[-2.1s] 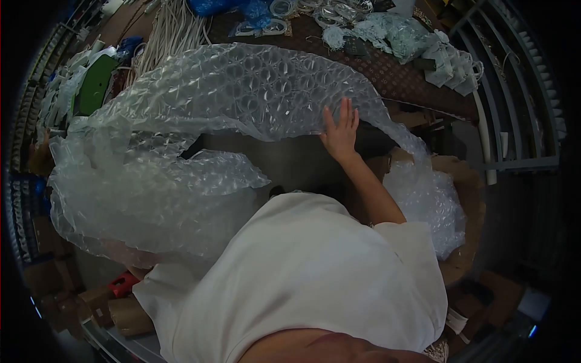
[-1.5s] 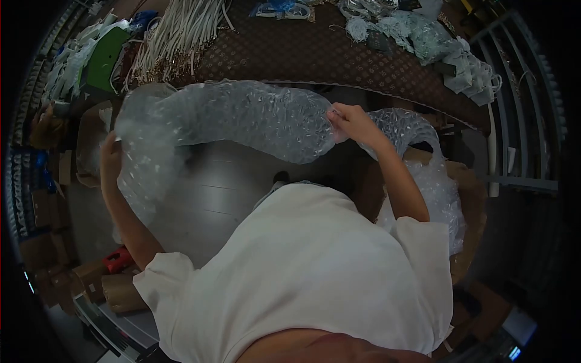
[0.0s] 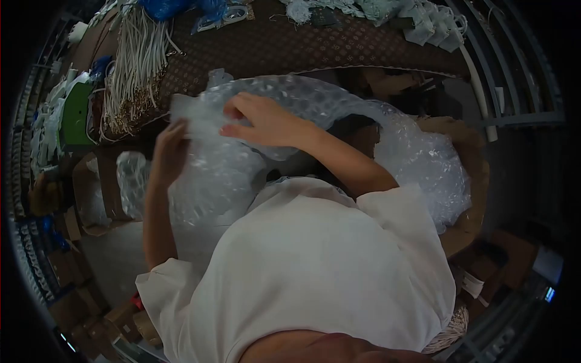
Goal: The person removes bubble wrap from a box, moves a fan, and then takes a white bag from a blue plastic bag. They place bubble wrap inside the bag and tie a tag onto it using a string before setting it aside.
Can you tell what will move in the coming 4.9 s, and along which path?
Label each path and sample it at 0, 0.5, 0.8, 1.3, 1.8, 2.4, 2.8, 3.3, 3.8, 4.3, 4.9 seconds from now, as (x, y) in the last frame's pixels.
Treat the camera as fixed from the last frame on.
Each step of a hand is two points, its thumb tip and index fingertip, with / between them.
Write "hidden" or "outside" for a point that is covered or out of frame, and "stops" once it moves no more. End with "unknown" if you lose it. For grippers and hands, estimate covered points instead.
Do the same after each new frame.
long bubble wrap strip: (331, 104) (278, 98) (243, 110) (260, 81) (222, 135) (252, 78) (335, 54) (267, 52) (230, 48) (155, 37) (188, 56)
bunch of bubble wrap sheets: (207, 172) (139, 205) (134, 215) (132, 218) (133, 205) (161, 151) (104, 166) (57, 93) (87, 60) (97, 71) (97, 71)
left hand: (188, 143)/(196, 130) (129, 150)/(132, 139) (108, 169)/(110, 159) (86, 189)/(87, 180) (118, 175)/(123, 165) (181, 124)/(180, 121) (60, 162)/(64, 161) (100, 63)/(99, 63) (111, 53)/(110, 44) (105, 47)/(114, 36) (134, 77)/(144, 71)
right hand: (230, 133)/(236, 118) (322, 110)/(313, 88) (269, 129)/(264, 97) (253, 100)/(247, 86) (248, 120)/(244, 124) (204, 115)/(220, 107) outside/(338, 9) (247, 38)/(255, 47) (221, 53)/(226, 62) (129, 46)/(134, 52) (113, 78)/(120, 64)

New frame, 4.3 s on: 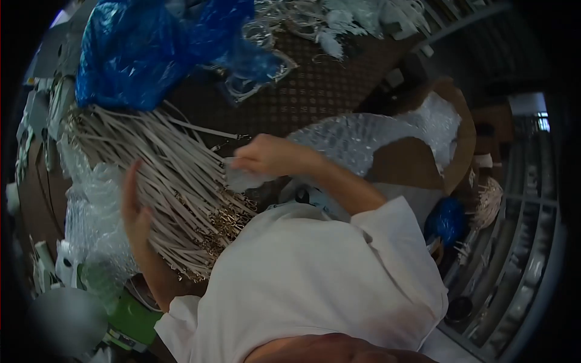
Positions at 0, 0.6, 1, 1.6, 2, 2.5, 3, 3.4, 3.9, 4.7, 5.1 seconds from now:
long bubble wrap strip: (359, 138) (385, 146) (368, 171) (422, 171) (430, 173) (446, 150) (383, 155) (422, 168) (454, 153) (383, 158) (422, 169)
bunch of bubble wrap sheets: hidden hidden hidden hidden hidden (392, 212) (240, 274) (381, 236) (356, 199) (213, 267) (362, 229)
left hand: (144, 199)/(133, 169) (281, 205)/(285, 188) (270, 266)/(281, 252) (394, 176)/(390, 161) (392, 169)/(385, 168) (391, 178)/(388, 175) (157, 279)/(155, 276) (389, 189)/(381, 187) (343, 182)/(340, 185) (152, 283)/(136, 273) (368, 188)/(362, 185)
right hand: (236, 167)/(249, 173) (334, 226)/(316, 202) (358, 131)/(348, 113) (391, 167)/(388, 161) (415, 154)/(415, 152) (393, 153)/(394, 146) (378, 131)/(375, 123) (392, 151)/(386, 148) (438, 134)/(435, 140) (381, 141)/(379, 138) (395, 158)/(393, 156)

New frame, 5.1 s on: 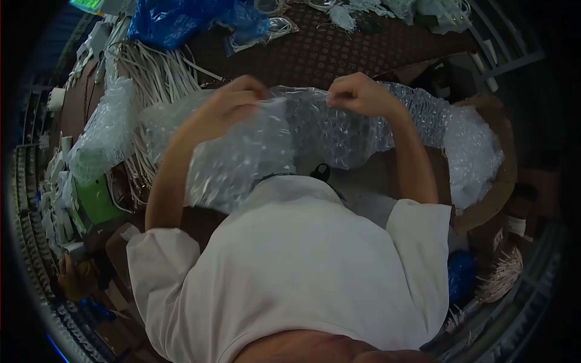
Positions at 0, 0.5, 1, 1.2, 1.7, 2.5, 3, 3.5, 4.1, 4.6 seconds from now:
long bubble wrap strip: (372, 127) (467, 133) (390, 111) (334, 114) (374, 125) (397, 113) (336, 120) (383, 140) (429, 113) (409, 117)
bunch of bubble wrap sheets: (231, 154) (238, 129) (198, 141) (145, 164) (241, 141) (245, 149) (149, 161) (258, 146) (253, 123) (260, 143)
left hand: (249, 107)/(245, 104) (205, 109)/(207, 108) (161, 125)/(165, 113) (96, 154)/(92, 148) (284, 103)/(285, 98) (220, 127)/(231, 117) (108, 155)/(110, 148) (287, 105)/(287, 104) (239, 111)/(244, 108) (237, 120)/(255, 113)
right hand: (333, 104)/(333, 102) (431, 102)/(434, 112) (260, 103)/(274, 82) (325, 89)/(330, 89) (313, 98)/(316, 98) (249, 107)/(258, 98) (337, 96)/(340, 97) (332, 116)/(340, 113) (348, 91)/(356, 91) (250, 116)/(264, 107)

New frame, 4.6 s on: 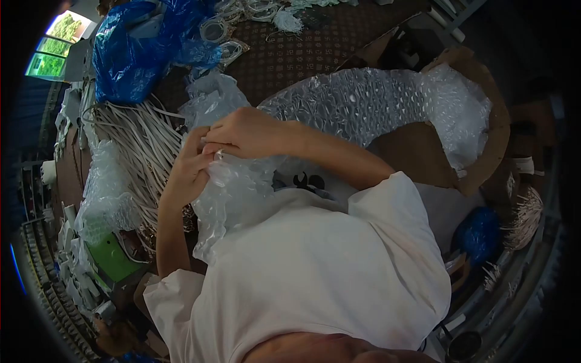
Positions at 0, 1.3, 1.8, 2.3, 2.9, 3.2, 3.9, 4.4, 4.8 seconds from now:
long bubble wrap strip: (368, 104) (368, 129) (390, 103) (399, 100) (340, 107) (382, 98) (437, 97) (394, 94) (351, 90)
bunch of bubble wrap sheets: (231, 177) (247, 173) (247, 170) (236, 160) (164, 188) (242, 156) (175, 154) (73, 233) (85, 211)
left hand: (205, 161)/(217, 151) (244, 138)/(250, 129) (222, 156)/(228, 148) (219, 146)/(233, 139) (121, 161)/(129, 145) (261, 118)/(269, 110) (122, 158)/(113, 144) (49, 170)/(47, 167) (96, 163)/(96, 162)
right hand: (212, 157)/(224, 143) (314, 109)/(321, 108) (342, 88)/(349, 92) (232, 133)/(242, 118) (329, 81)/(331, 83) (296, 102)/(301, 101) (444, 74)/(441, 82) (337, 85)/(345, 93) (295, 97)/(309, 103)

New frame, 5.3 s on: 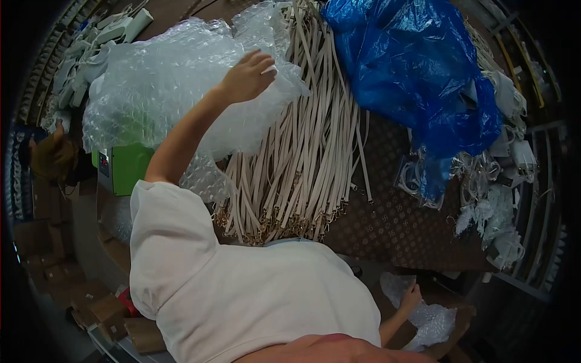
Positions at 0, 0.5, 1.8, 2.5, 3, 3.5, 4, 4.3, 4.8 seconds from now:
long bubble wrap strip: (423, 316) (421, 314) (406, 287) (454, 335) (431, 316) (444, 325) (455, 333) (458, 334) (429, 313)
bunch of bubble wrap sheets: (191, 95) (218, 89) (306, 182) stops
bunch of bubble wrap sheets: hidden hidden hidden (382, 291) (365, 294) (419, 335) (431, 318) (421, 300) (370, 281)
left hand: (270, 79)/(271, 66) (234, 81)/(219, 70) (239, 200)/(231, 185) (390, 282)/(387, 284) (393, 278)/(386, 271) (443, 313)/(441, 310) (435, 319)/(436, 319) (435, 294)/(435, 293) (403, 263)/(400, 253)
right hand: (414, 280)/(410, 288) (408, 270)/(406, 277) (420, 277)/(419, 275) (465, 309)/(462, 309) (430, 307)/(432, 298) (443, 304)/(442, 302) (444, 319)/(445, 320) (471, 317)/(465, 319) (439, 301)/(442, 293)

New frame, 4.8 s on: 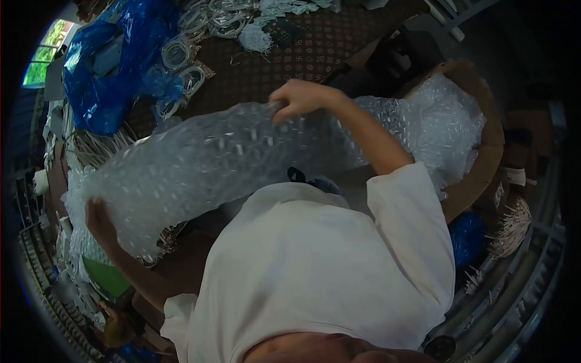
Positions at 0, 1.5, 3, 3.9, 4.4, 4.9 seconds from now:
long bubble wrap strip: (309, 143) (376, 115) (433, 116) (333, 117) (400, 103) (458, 148)
bunch of bubble wrap sheets: (132, 218) (218, 180) (186, 178) (184, 193) (245, 158) (177, 118)
left hand: (99, 201)/(99, 198) (203, 155)/(211, 141) (157, 163)/(162, 157) (164, 158)/(169, 148) (239, 128)/(245, 121) (173, 62)/(170, 53)
right hand: (275, 122)/(274, 111) (225, 134)/(235, 120) (358, 72)/(356, 69) (289, 107)/(296, 114) (299, 107)/(306, 104) (469, 130)/(462, 139)

